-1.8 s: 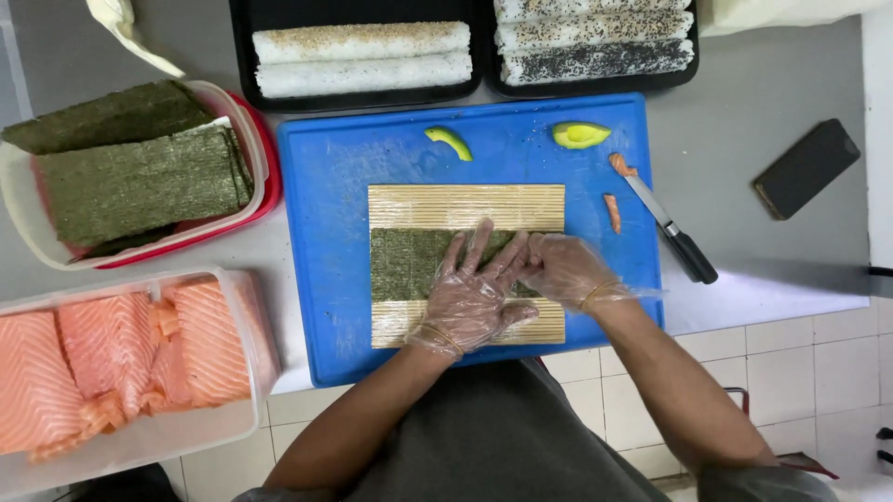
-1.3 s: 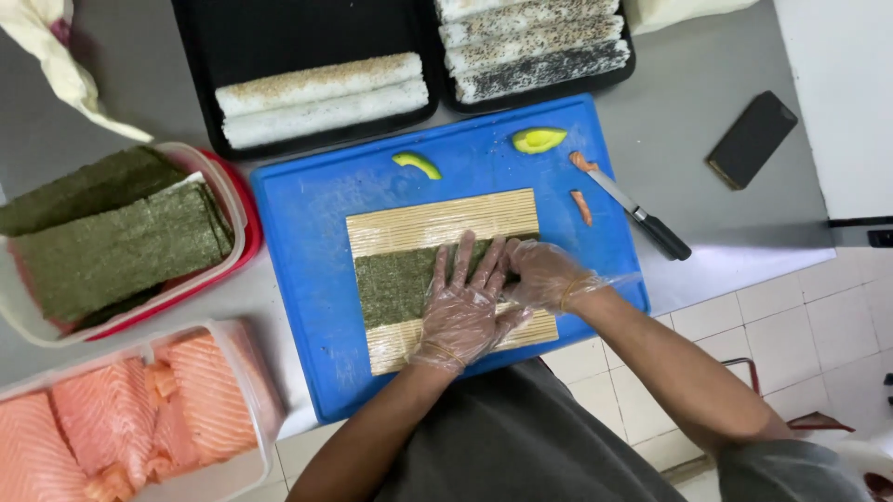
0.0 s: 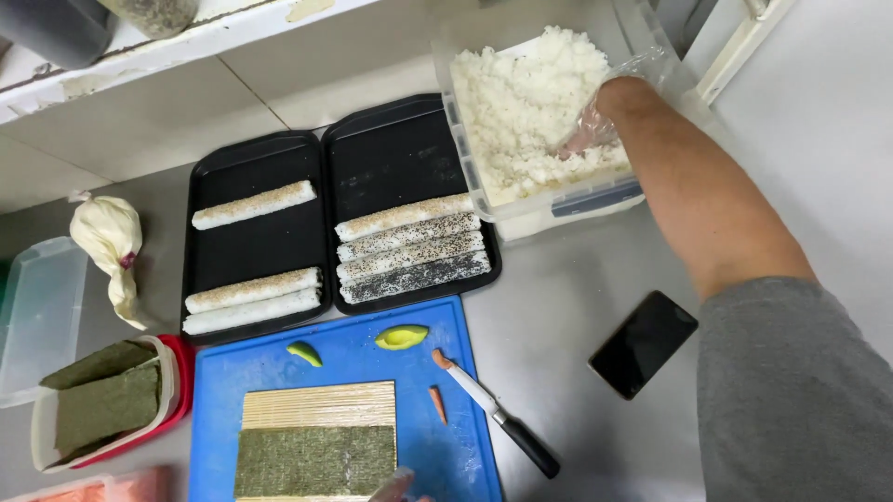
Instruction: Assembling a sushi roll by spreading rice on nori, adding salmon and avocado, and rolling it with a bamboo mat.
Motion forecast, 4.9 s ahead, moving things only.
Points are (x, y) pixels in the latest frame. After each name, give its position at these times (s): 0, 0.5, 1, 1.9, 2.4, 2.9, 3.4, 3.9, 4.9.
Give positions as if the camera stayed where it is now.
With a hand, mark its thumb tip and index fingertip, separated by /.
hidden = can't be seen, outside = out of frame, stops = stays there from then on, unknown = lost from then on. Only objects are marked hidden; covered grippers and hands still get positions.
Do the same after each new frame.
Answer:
handful of white sushi rice: hidden hidden hidden (563, 68) (552, 43) (351, 393) (282, 464) (265, 464) (273, 476)
right hand: (559, 158)/(611, 129) (572, 177)/(560, 156) (570, 182)/(555, 155) (536, 76)/(538, 42) (627, 9)/outside (350, 349)/(329, 331) (266, 485)/(271, 428) (277, 491)/(266, 468) (275, 465)/(278, 461)

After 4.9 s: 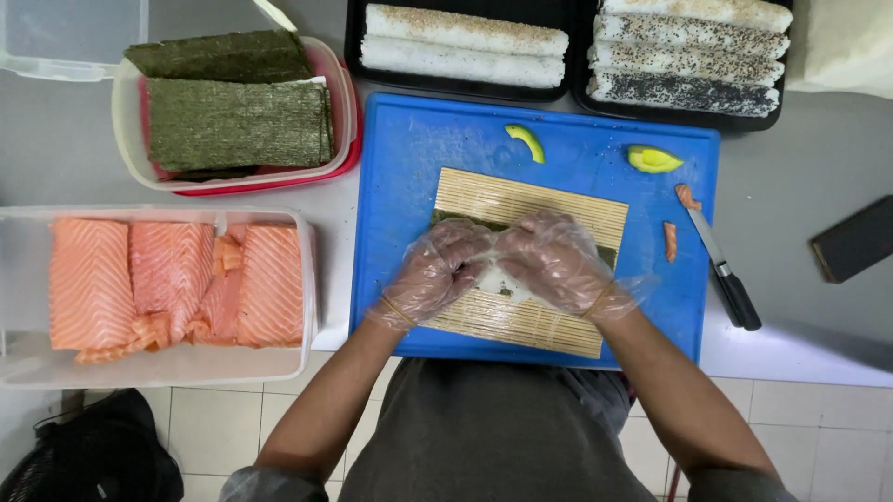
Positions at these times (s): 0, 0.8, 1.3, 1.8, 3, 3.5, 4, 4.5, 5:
handful of white sushi rice: (498, 273) (495, 272) (499, 272) (513, 268) (508, 267) (512, 261) (513, 264) (507, 259) (507, 259)
left hand: (486, 263)/(497, 244) (443, 241)/(438, 228) (468, 225)/(461, 222) (493, 233)/(481, 227) (416, 340)/(413, 334) (220, 340)/(222, 330) (352, 388)/(356, 381) (419, 311)/(423, 363) (462, 362)/(454, 344)
right hand: (494, 263)/(496, 260) (452, 239)/(456, 236) (476, 240)/(476, 238) (504, 236)/(501, 239) (529, 279)/(526, 244) (543, 276)/(536, 242) (481, 218)/(475, 203) (456, 315)/(455, 308) (507, 309)/(506, 298)

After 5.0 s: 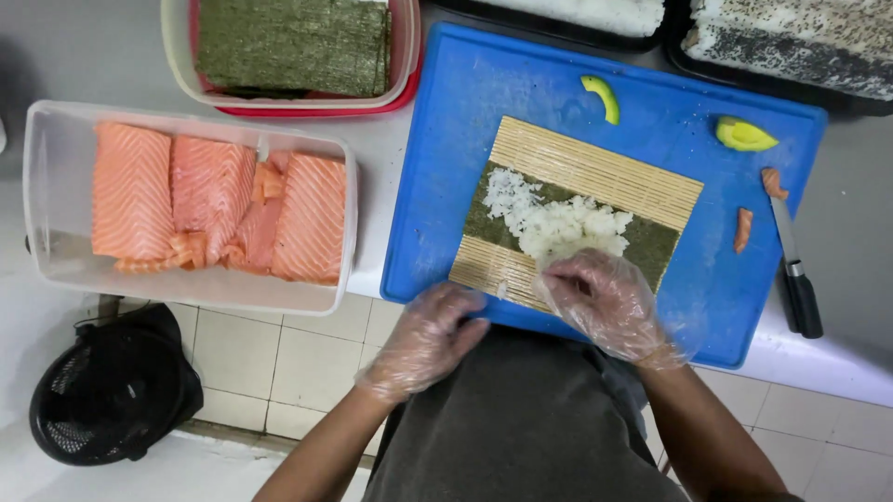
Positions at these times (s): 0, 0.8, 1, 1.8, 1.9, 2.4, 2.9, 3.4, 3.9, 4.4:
handful of white sushi rice: (558, 223) (560, 227) (563, 224) (572, 218) (571, 220) (586, 222) (556, 220) (558, 226) (587, 231) (575, 234)
left hand: (490, 326)/(484, 306) (306, 327)/(311, 325) (410, 354)/(416, 350) (612, 294)/(624, 245) (616, 291)/(626, 244) (621, 298)/(646, 278) (521, 266)/(530, 250) (508, 265)/(507, 257) (448, 184)/(473, 148) (464, 193)/(483, 144)
right hand: (547, 277)/(548, 266) (605, 239)/(619, 207) (581, 259)/(592, 208) (643, 257)/(652, 231) (647, 256)/(657, 236) (665, 243)/(665, 232) (573, 238)/(569, 227) (604, 241)/(589, 223) (498, 229)/(492, 206) (470, 275)/(478, 215)

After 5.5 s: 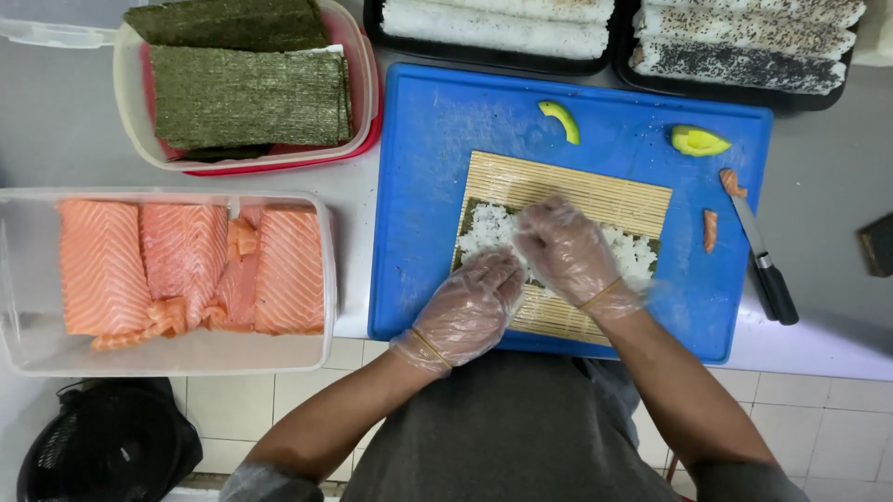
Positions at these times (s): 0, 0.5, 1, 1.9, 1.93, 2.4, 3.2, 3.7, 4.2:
handful of white sushi rice: (537, 250) (552, 250) (555, 249) (549, 248) (550, 248) (575, 256) (560, 258) (563, 246) (543, 252)
left hand: (516, 289)/(526, 267) (532, 273)/(534, 238) (581, 317)/(583, 260) (625, 306)/(636, 276) (624, 305)/(636, 275) (615, 267)/(626, 219) (422, 226)/(438, 172) (481, 233)/(482, 176) (540, 311)/(551, 271)
right hand: (524, 236)/(526, 229) (581, 268)/(575, 254) (637, 301)/(635, 287) (653, 260)/(670, 255) (652, 259)/(665, 253) (673, 262)/(678, 253) (479, 324)/(485, 251) (501, 298)/(512, 235) (582, 259)/(572, 242)

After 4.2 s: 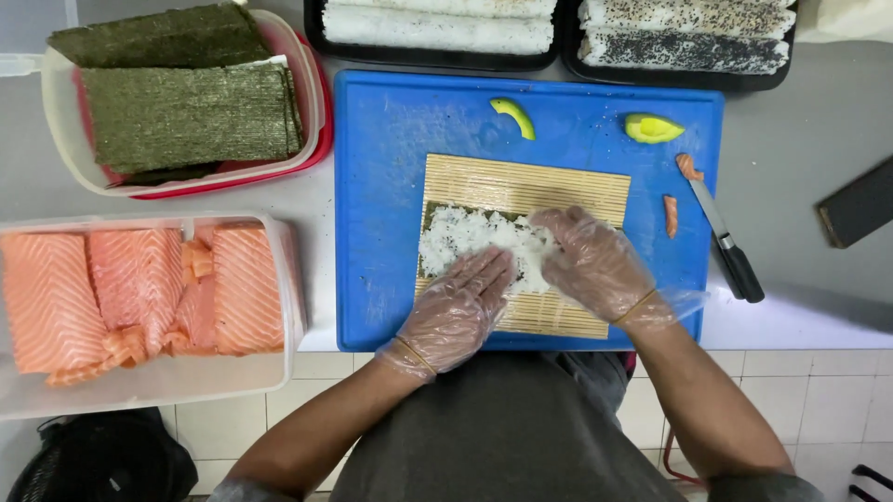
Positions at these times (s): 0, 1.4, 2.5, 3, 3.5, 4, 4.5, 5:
left hand: (508, 310)/(516, 269) (588, 294)/(592, 262) (472, 283)/(453, 216) (357, 234)/(386, 176) (468, 282)/(433, 203) (501, 281)/(456, 211) (499, 284)/(475, 217) (553, 319)/(560, 257)
right hand: (548, 254)/(537, 237) (616, 231)/(610, 218) (551, 264)/(528, 240) (457, 320)/(454, 255) (457, 286)/(438, 238) (477, 307)/(492, 245) (500, 328)/(503, 260) (565, 284)/(561, 236)

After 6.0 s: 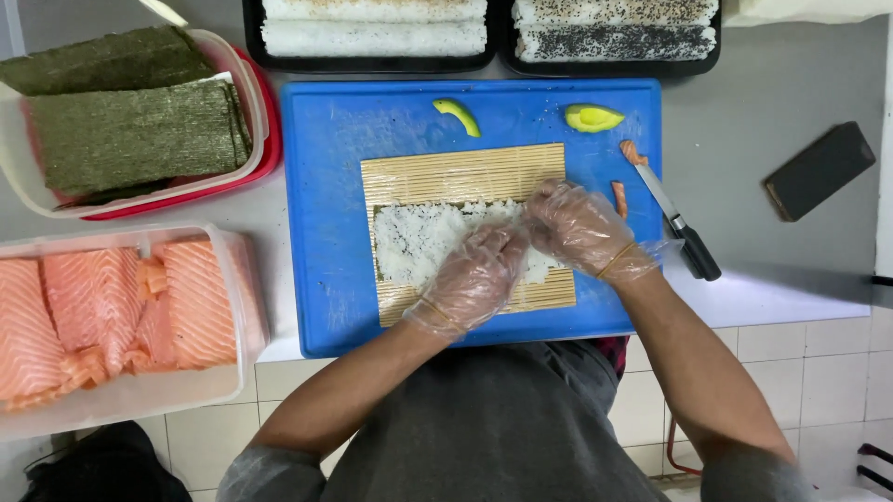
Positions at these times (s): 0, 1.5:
left hand: (522, 263)/(525, 242) (491, 228)/(499, 213)
right hand: (528, 230)/(536, 220) (516, 236)/(509, 226)

